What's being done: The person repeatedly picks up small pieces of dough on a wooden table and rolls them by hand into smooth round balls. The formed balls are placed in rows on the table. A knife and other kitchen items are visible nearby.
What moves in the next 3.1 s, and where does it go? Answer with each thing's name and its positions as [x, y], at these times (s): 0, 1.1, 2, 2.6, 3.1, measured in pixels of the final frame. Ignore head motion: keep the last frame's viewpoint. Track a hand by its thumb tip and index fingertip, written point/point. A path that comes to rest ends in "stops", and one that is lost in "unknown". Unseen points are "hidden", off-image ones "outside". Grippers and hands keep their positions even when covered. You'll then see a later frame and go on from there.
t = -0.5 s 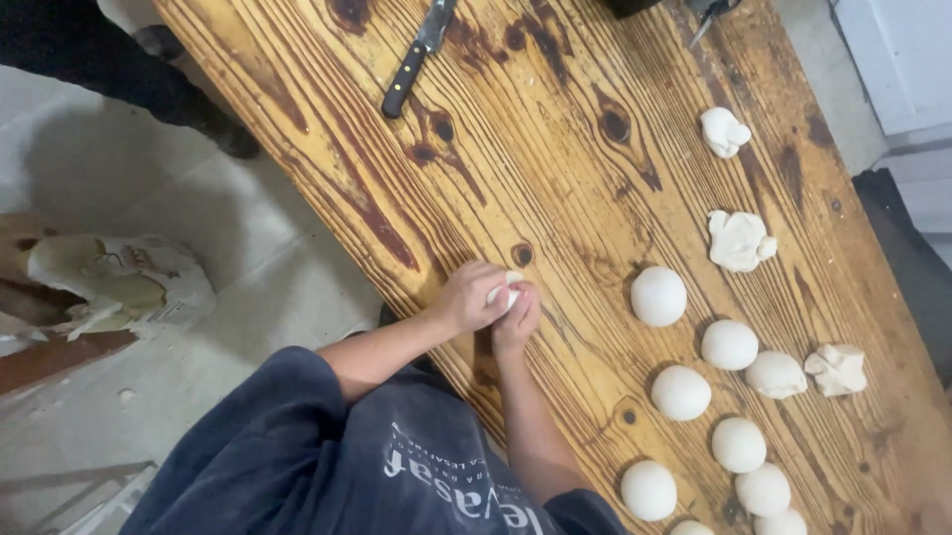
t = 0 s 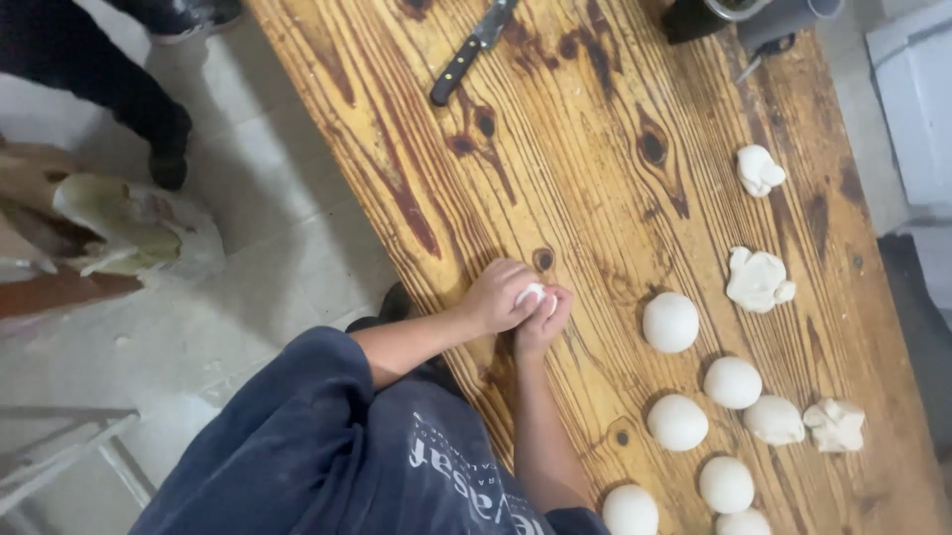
small white dough ball: [535, 300] [552, 387] [553, 393] [560, 402] [564, 397]
left hand: [542, 301]/[540, 288] [556, 387]/[548, 378] [543, 374]/[524, 353] [564, 388]/[557, 387] [570, 380]/[572, 382]
right hand: [556, 297]/[544, 290] [563, 386]/[557, 371] [584, 398]/[570, 387] [577, 387]/[562, 389] [582, 373]/[574, 384]

